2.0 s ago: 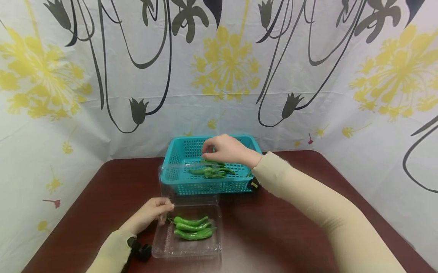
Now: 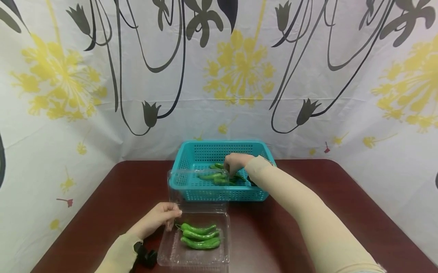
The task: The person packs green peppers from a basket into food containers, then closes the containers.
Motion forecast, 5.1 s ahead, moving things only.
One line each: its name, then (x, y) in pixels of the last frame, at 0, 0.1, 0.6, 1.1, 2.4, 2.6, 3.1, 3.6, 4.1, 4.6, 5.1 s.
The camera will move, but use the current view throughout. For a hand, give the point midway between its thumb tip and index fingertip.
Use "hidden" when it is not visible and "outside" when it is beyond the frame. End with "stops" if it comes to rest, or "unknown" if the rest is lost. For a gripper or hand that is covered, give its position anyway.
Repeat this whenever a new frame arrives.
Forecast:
bunch of long green peppers: (236, 178) (236, 178) (236, 178) (237, 178) (239, 179) (239, 179) (240, 179) (242, 174) (243, 171) (246, 170) (254, 171)
right hand: (232, 177) (233, 177) (233, 178) (233, 176) (236, 182) (236, 184) (237, 180) (239, 175) (244, 167) (246, 168) (254, 166)

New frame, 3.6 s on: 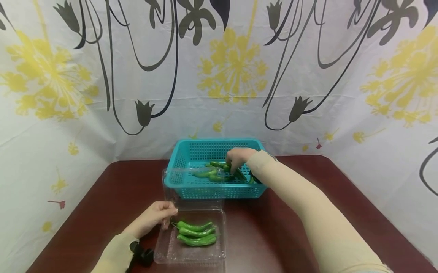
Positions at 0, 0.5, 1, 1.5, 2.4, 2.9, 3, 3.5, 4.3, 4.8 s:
bunch of long green peppers: (236, 171) (238, 167) (240, 166) (247, 166) (246, 169) (240, 175) (238, 177) (226, 185) (203, 213) (200, 228)
right hand: (234, 172) (239, 165) (241, 165) (248, 163) (248, 168) (243, 173) (240, 175) (229, 184) (201, 214) (198, 227)

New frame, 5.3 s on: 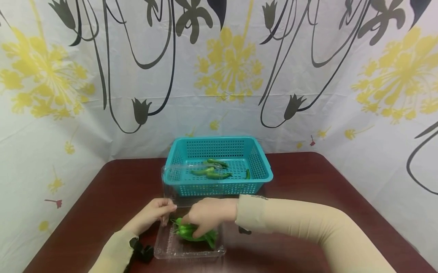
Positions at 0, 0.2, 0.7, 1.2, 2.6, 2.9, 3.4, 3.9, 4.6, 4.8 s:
bunch of long green peppers: (198, 234) (198, 237) (198, 245) stops
right hand: (191, 232) (192, 236) (198, 245) (195, 249) (191, 223) (191, 197) (212, 152) (212, 144) (214, 153) (215, 155)

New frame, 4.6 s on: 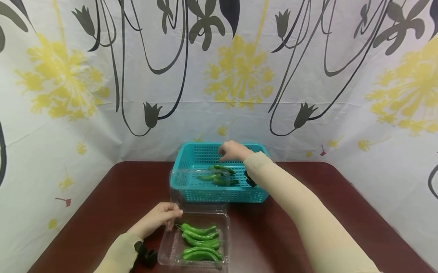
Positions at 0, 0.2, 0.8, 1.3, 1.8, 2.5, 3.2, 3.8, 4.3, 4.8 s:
bunch of green peppers: (224, 169) (224, 169) (224, 169) (222, 169) (222, 169) (221, 169) (223, 169) (226, 170) (228, 170) (232, 165)
right hand: (222, 159) (222, 160) (224, 167) (222, 169) (221, 170) (224, 171) (226, 172) (228, 173) (230, 172) (235, 166)

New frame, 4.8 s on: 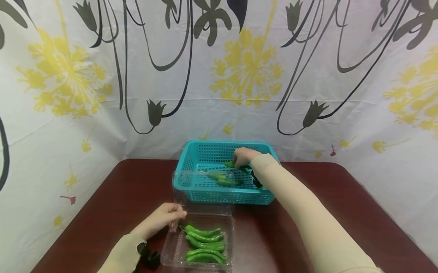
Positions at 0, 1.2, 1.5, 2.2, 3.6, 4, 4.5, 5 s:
bunch of green peppers: (237, 166) (249, 162) (248, 164) (251, 167) (222, 194) (209, 216) (205, 233) (206, 237)
right hand: (240, 166) (250, 160) (250, 163) (255, 167) (226, 197) (215, 219) (212, 234) (214, 238)

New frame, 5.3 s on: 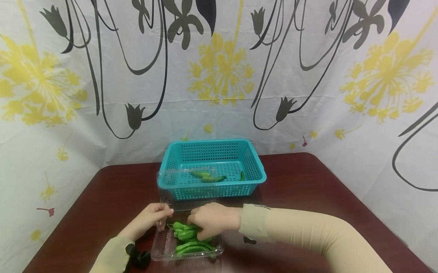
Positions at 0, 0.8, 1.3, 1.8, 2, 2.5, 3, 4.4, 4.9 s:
single green pepper: (242, 176) (242, 176) (242, 176) (242, 176) (242, 176) (242, 176) (240, 176) (236, 175) (233, 172)
right hand: (199, 232) (198, 232) (215, 194) (234, 167) (235, 165) (239, 179) (241, 181) (236, 179) (233, 174)

